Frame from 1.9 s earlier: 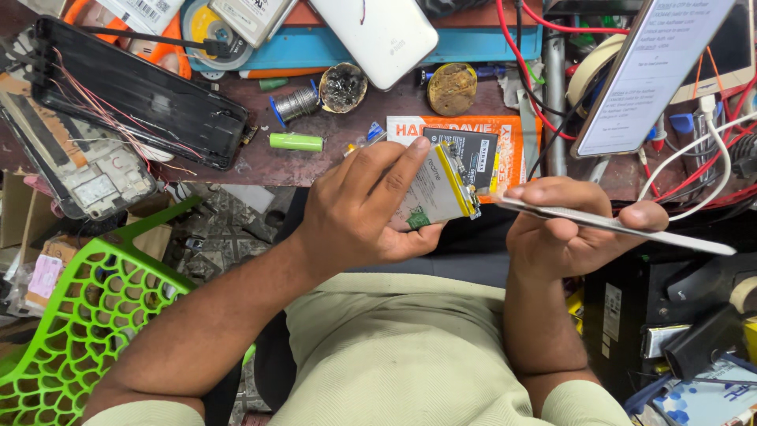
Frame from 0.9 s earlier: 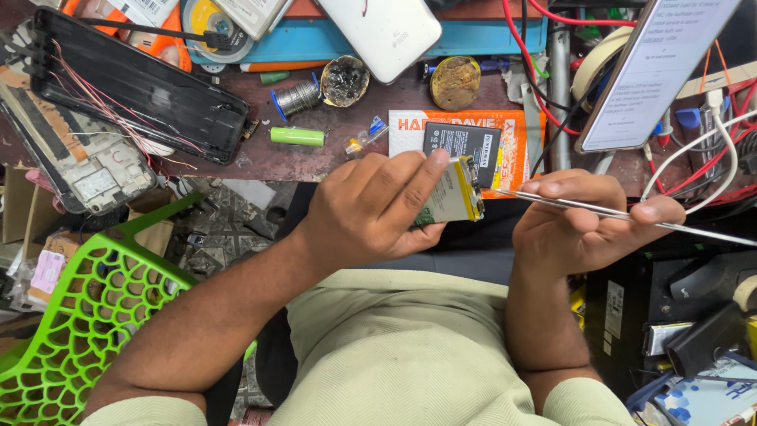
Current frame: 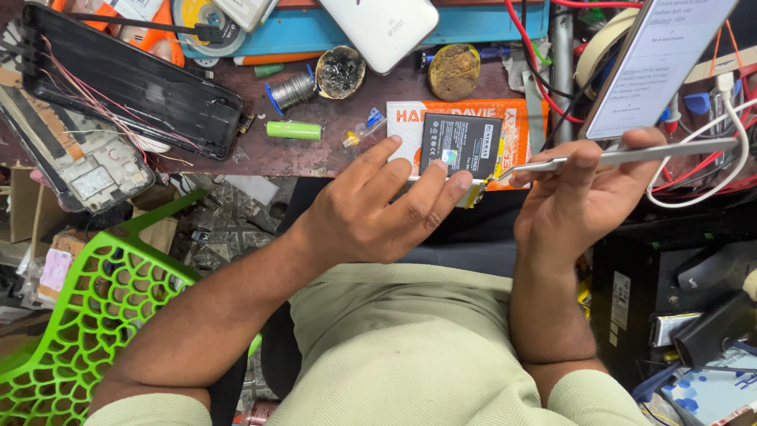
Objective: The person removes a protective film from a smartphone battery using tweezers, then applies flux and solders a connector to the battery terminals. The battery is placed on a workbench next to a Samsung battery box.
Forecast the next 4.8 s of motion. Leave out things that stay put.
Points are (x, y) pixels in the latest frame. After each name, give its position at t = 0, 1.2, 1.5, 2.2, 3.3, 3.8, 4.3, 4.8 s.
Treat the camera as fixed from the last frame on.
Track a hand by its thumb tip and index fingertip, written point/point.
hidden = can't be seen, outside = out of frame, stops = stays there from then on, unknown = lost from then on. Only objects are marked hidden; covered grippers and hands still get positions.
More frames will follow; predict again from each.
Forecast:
silver phone battery with yellow edges: (459, 195) (464, 216) (463, 221) (455, 219) stops
curved metal tweezers: (615, 157) (588, 145) (600, 150) (624, 218) (623, 227) (630, 241) (620, 260) (618, 257)
left hand: (436, 190)/(466, 172) (447, 207)/(476, 196) (449, 210)/(478, 195) (449, 244)/(465, 179) (450, 244)/(467, 186) (448, 241)/(459, 175) (448, 237)/(461, 176) (446, 240)/(462, 181)
right hand: (594, 159)/(620, 139) (575, 145)/(588, 111) (587, 157)/(606, 116) (634, 233)/(673, 194) (612, 253)/(663, 217) (624, 270)/(685, 230) (593, 290)/(663, 249) (598, 286)/(663, 244)

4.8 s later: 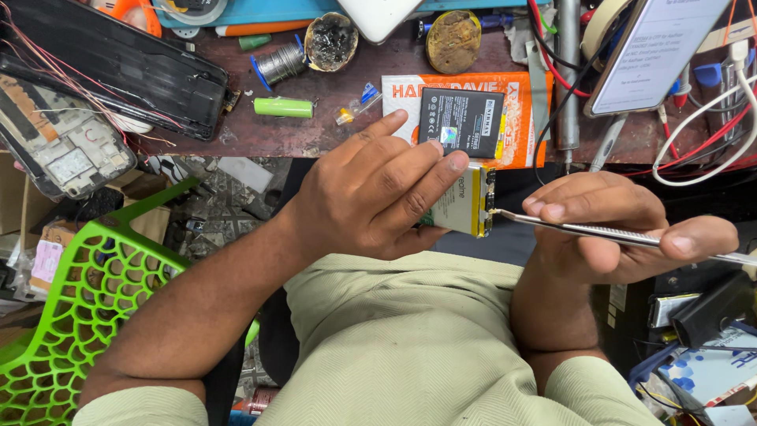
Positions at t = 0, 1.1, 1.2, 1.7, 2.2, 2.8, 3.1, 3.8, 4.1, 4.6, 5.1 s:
silver phone battery with yellow edges: (455, 201) (454, 201) (454, 202) (465, 216) (463, 211) (463, 212) (464, 216) (472, 223) (476, 228) (470, 215) (406, 164)
curved metal tweezers: (625, 237) (625, 220) (623, 210) (624, 145) (632, 162) (626, 187) (623, 168) (607, 146) (593, 143) (635, 163) outside
left hand: (445, 222)/(463, 158) (444, 215)/(460, 162) (443, 214)/(460, 165) (448, 197)/(471, 187) (447, 218)/(465, 176) (450, 228)/(467, 177) (452, 221)/(471, 181) (451, 208)/(468, 196) (451, 217)/(463, 202) (453, 204)/(467, 182) (407, 190)/(409, 114)
right hand: (603, 267)/(671, 223) (593, 243)/(652, 200) (597, 230)/(654, 182) (593, 159)/(610, 124) (628, 170)/(642, 133) (603, 197)/(642, 171) (613, 178)/(630, 152) (582, 146)/(597, 129) (563, 144)/(580, 125) (664, 151)/(672, 130) outside

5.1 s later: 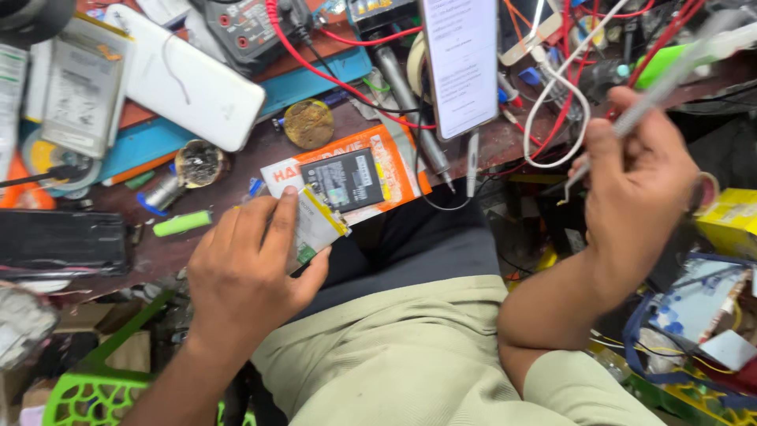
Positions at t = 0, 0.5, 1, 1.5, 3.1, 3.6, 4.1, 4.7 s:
silver phone battery with yellow edges: (310, 230) (302, 216) (350, 274) (352, 262) (316, 197) (299, 190) stops
curved metal tweezers: (639, 109) (516, 49) hidden hidden hidden hidden hidden hidden
black phone battery: (343, 181) (343, 181) (343, 181) (358, 158) (349, 156) stops
left hand: (323, 250)/(293, 190) (309, 248)/(286, 184) (327, 296)/(346, 236) (338, 264)/(357, 229) (322, 244)/(310, 204) (291, 212)/(283, 199) (300, 231)/(299, 244) (300, 228)/(312, 226)
right hand: (604, 118)/(618, 104) (524, 74)/(536, 50) (398, 205)/(398, 181) (375, 185)/(366, 161) unknown

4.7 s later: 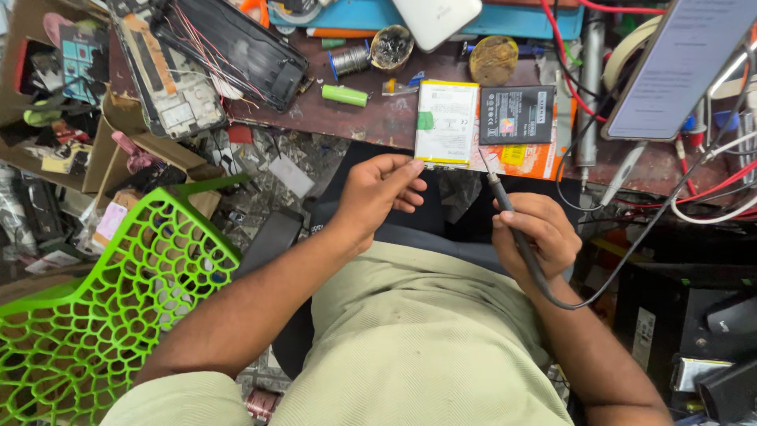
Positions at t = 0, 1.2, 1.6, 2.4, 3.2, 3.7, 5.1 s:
gray corded soldering iron: (511, 219) (576, 214) (542, 160) (491, 137) (498, 139) (526, 233) (482, 237)
left hand: (414, 165)/(421, 170) (423, 170)/(425, 179) (359, 96)/(343, 63) (371, 92)/(359, 45) (366, 93)/(358, 44) (409, 175)/(405, 179) (417, 180)/(414, 186)
right hand: (497, 209)/(506, 209) (565, 204)/(561, 186) (508, 141)/(532, 134) (450, 106)/(467, 101) (455, 108)/(474, 103) (505, 219)/(533, 222) (464, 223)/(484, 226)

